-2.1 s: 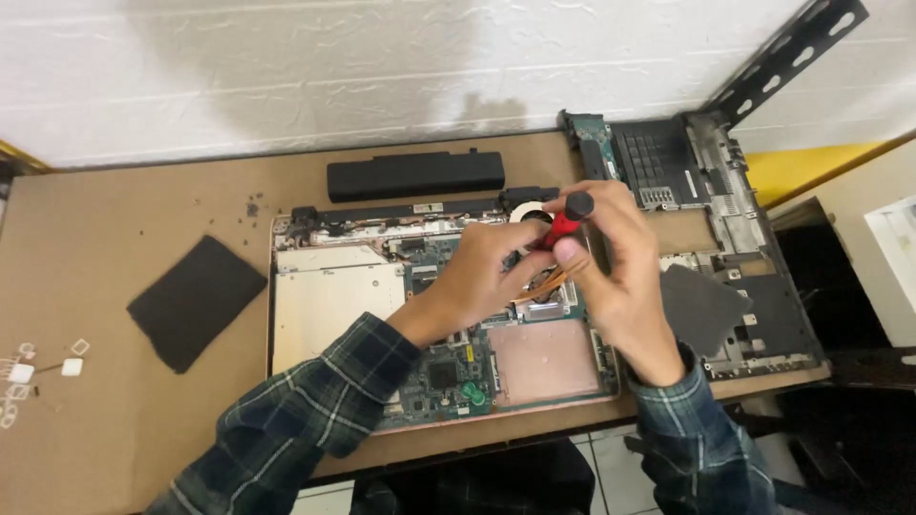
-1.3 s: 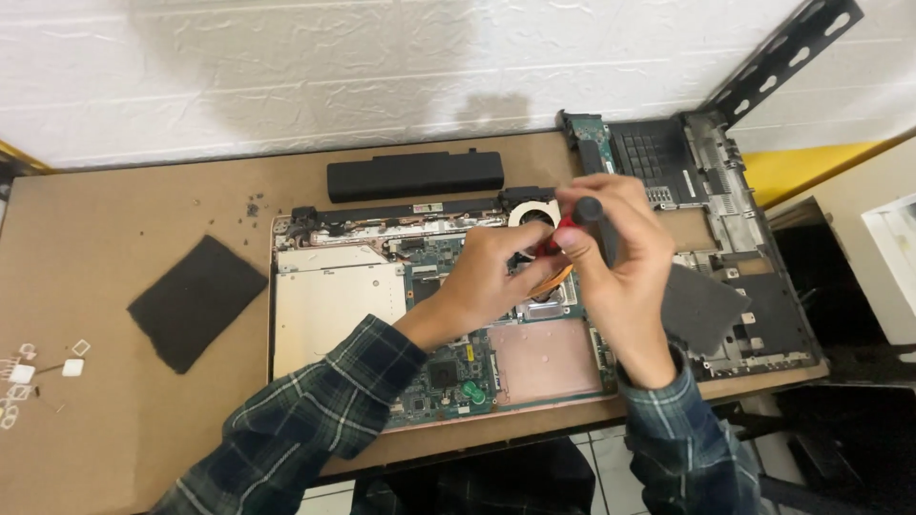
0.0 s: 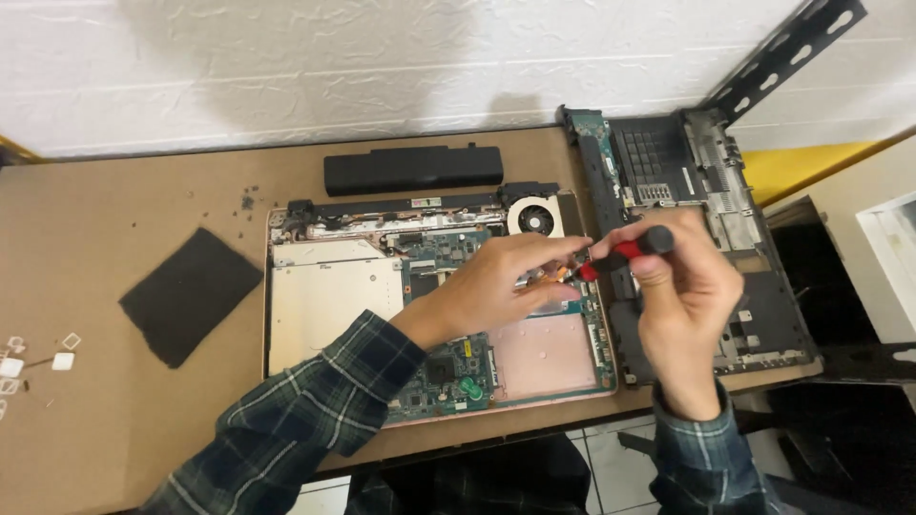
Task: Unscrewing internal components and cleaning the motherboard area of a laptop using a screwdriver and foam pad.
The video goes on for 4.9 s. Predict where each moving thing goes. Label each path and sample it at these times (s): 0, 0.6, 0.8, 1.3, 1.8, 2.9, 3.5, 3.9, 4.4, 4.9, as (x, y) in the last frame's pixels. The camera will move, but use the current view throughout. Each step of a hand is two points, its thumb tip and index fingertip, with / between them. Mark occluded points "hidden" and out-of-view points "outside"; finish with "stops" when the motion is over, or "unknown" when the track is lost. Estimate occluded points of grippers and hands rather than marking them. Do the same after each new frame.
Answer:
left hand: (574, 300)/(590, 242) (577, 296)/(590, 271) (576, 293)/(594, 266) (576, 293)/(593, 263) (574, 294)/(594, 267) (577, 297)/(597, 268) (590, 312)/(584, 300) (604, 306)/(580, 296) (613, 298)/(602, 282) (621, 288)/(618, 269)
right hand: (638, 253)/(614, 242) (616, 264)/(599, 252) (615, 262)/(600, 249) (616, 263)/(598, 254) (619, 261)/(601, 252) (614, 270)/(601, 257) (611, 261)/(587, 256) (584, 264)/(588, 235) (603, 255)/(605, 232) (625, 247)/(611, 216)

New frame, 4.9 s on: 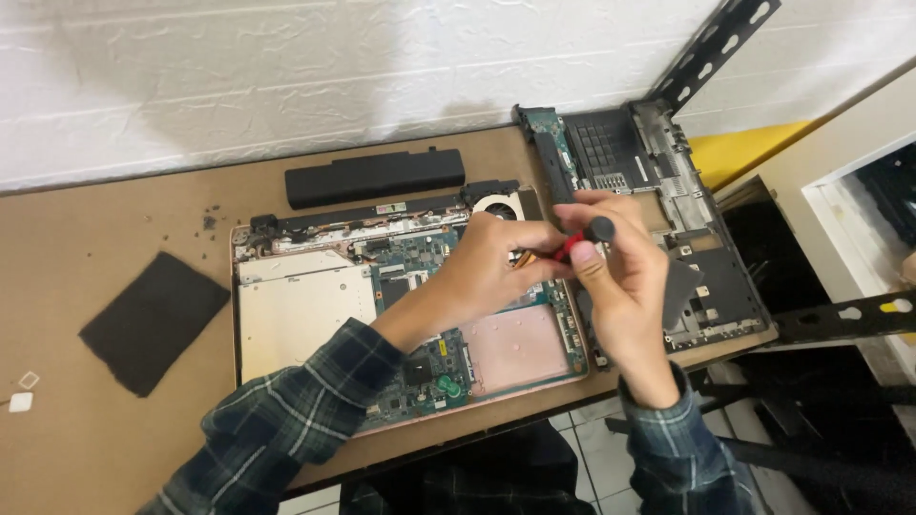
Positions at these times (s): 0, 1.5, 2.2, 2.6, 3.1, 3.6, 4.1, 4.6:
red and black screwdriver: (570, 246) (575, 251) (518, 197) (517, 202) (518, 205) (533, 216) (527, 211) (516, 216)
left hand: (578, 275)/(575, 257) (571, 282)/(559, 262) (515, 223)/(515, 210) (515, 229)/(513, 213) (516, 231)/(517, 214) (531, 246)/(516, 229) (524, 243)/(517, 232) (515, 246)/(509, 245)
right hand: (575, 235)/(561, 207) (587, 246)/(569, 236) (541, 245)/(530, 224) (539, 259)/(531, 238) (538, 262)/(528, 242) (565, 235)/(550, 205) (514, 204)/(526, 196) (524, 203)/(490, 203)

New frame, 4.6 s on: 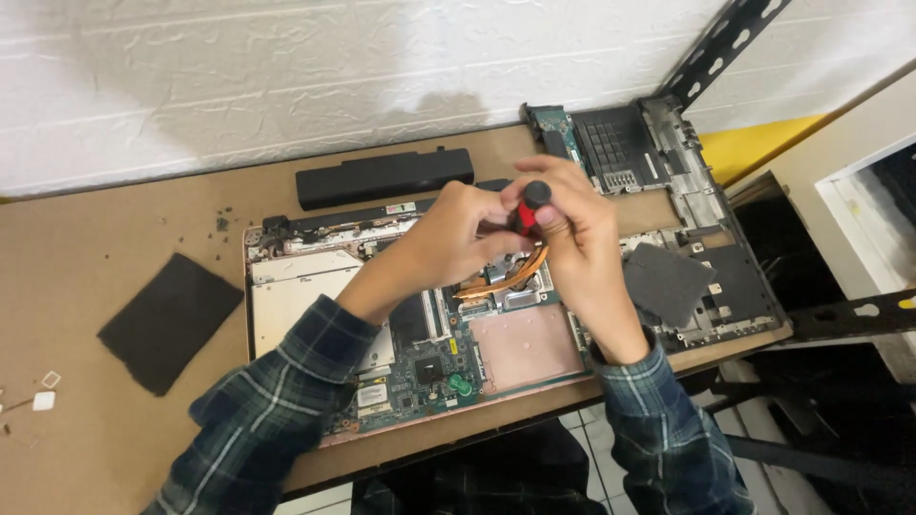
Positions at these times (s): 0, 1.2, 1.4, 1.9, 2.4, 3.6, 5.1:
red and black screwdriver: (527, 215) (557, 213) (557, 214) (556, 214) (558, 212) (534, 208) (541, 207)
left hand: (526, 245)/(520, 243) (546, 239)/(557, 234) (556, 245)/(539, 232) (539, 237)/(556, 220) (545, 244)/(555, 234) (531, 234)/(538, 232) (542, 237)/(527, 226)
right hand: (535, 201)/(501, 202) (547, 213)/(539, 190) (547, 214)/(545, 184) (556, 206)/(547, 198) (539, 213)/(552, 195) (517, 212)/(519, 196) (548, 204)/(537, 175)

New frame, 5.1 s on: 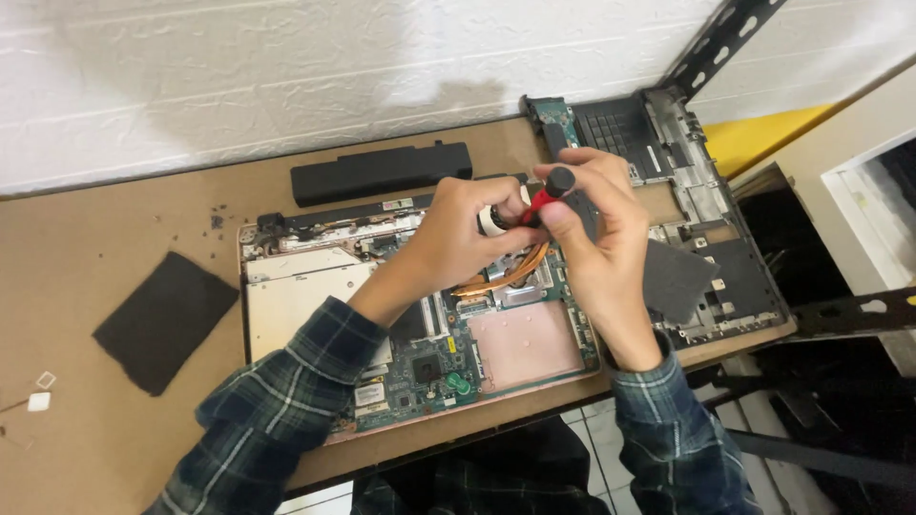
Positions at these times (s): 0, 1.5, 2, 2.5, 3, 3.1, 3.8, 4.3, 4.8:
red and black screwdriver: (540, 203) (542, 205) (541, 203) (466, 158) (476, 170) (484, 170) (475, 253) (484, 260) (520, 284)
left hand: (541, 234)/(526, 223) (544, 242)/(528, 226) (539, 235)/(531, 225) (489, 171)/(485, 175) (516, 203)/(498, 175) (520, 211)/(501, 180) (510, 291)/(501, 255) (512, 295)/(504, 264) (534, 307)/(509, 295)
right hand: (547, 201)/(536, 171) (537, 196)/(532, 182) (544, 198)/(532, 182) (618, 323)/(608, 304) (601, 327)/(595, 311) (599, 329)/(594, 312) (590, 330)/(591, 312) (592, 329)/(591, 312) (542, 310)/(555, 238)

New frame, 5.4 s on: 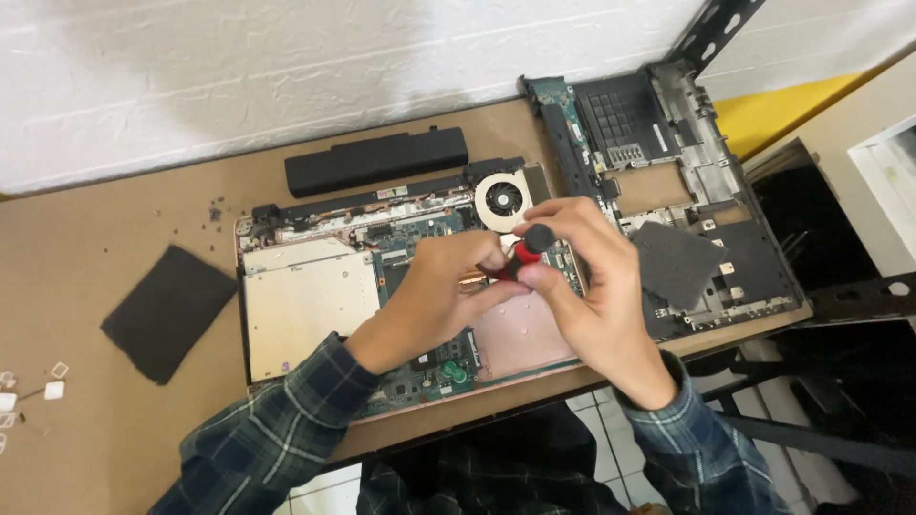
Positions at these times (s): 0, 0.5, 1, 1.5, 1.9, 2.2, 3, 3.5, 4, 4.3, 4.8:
red and black screwdriver: (522, 256) (524, 260) (515, 260) (519, 260) (512, 260) (508, 257) (492, 231) (469, 207) (518, 298) (408, 234) (198, 203)
left hand: (529, 288)/(493, 281) (537, 288)/(503, 281) (531, 312)/(520, 246) (528, 299)/(520, 284) (529, 305)/(510, 276) (515, 294)/(507, 281) (503, 277)/(503, 258) (490, 256)/(500, 238) (511, 315)/(508, 306) (434, 254)/(441, 233) (199, 231)/(208, 239)
right hand: (524, 265)/(519, 243) (515, 262)/(513, 236) (516, 256)/(501, 229) (502, 265)/(491, 231) (515, 257)/(510, 260) (525, 264)/(502, 215) (501, 308)/(500, 297) (501, 307)/(507, 305) (512, 304)/(513, 309) (540, 307)/(539, 299) (565, 322)/(564, 312)

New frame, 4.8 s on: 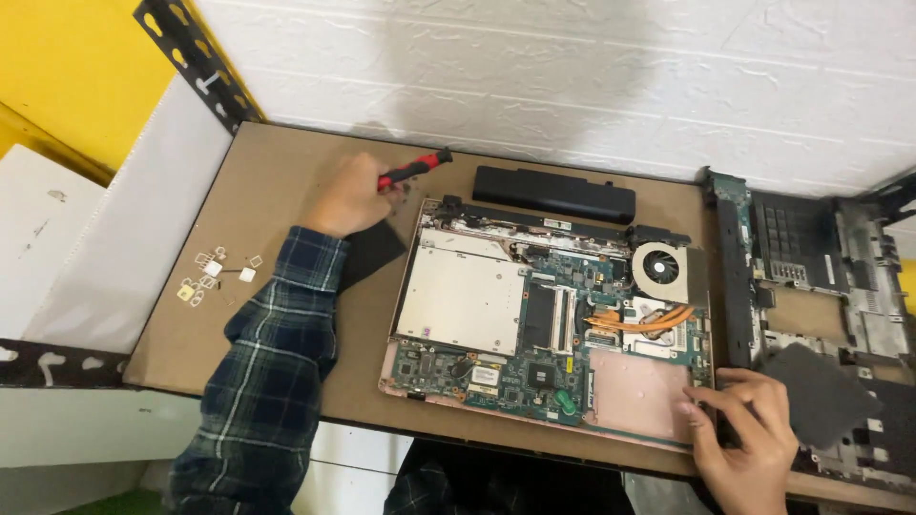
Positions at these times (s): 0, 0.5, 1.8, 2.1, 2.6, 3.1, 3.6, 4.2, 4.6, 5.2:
red and black screwdriver: (402, 173) (393, 167) (691, 304) (691, 307) (708, 329) (733, 327) (738, 336) (744, 327) (742, 329) (736, 330)
left hand: (392, 195)/(395, 203) (390, 188)/(386, 191) (703, 342)/(679, 340) (699, 347)/(678, 341) (697, 358)/(704, 327) (718, 365)/(697, 341) (717, 371)/(700, 342) (726, 384)/(727, 330) (710, 366)/(714, 338) (714, 361)/(702, 335)
right hand: (689, 400)/(689, 391) (687, 400)/(687, 392) (690, 389)/(697, 363) (689, 389)/(696, 363) (733, 369)/(769, 319) (749, 334)/(737, 311) (781, 336)/(761, 292) (769, 319)/(765, 290) (764, 323)/(744, 297) (732, 333)/(740, 304)

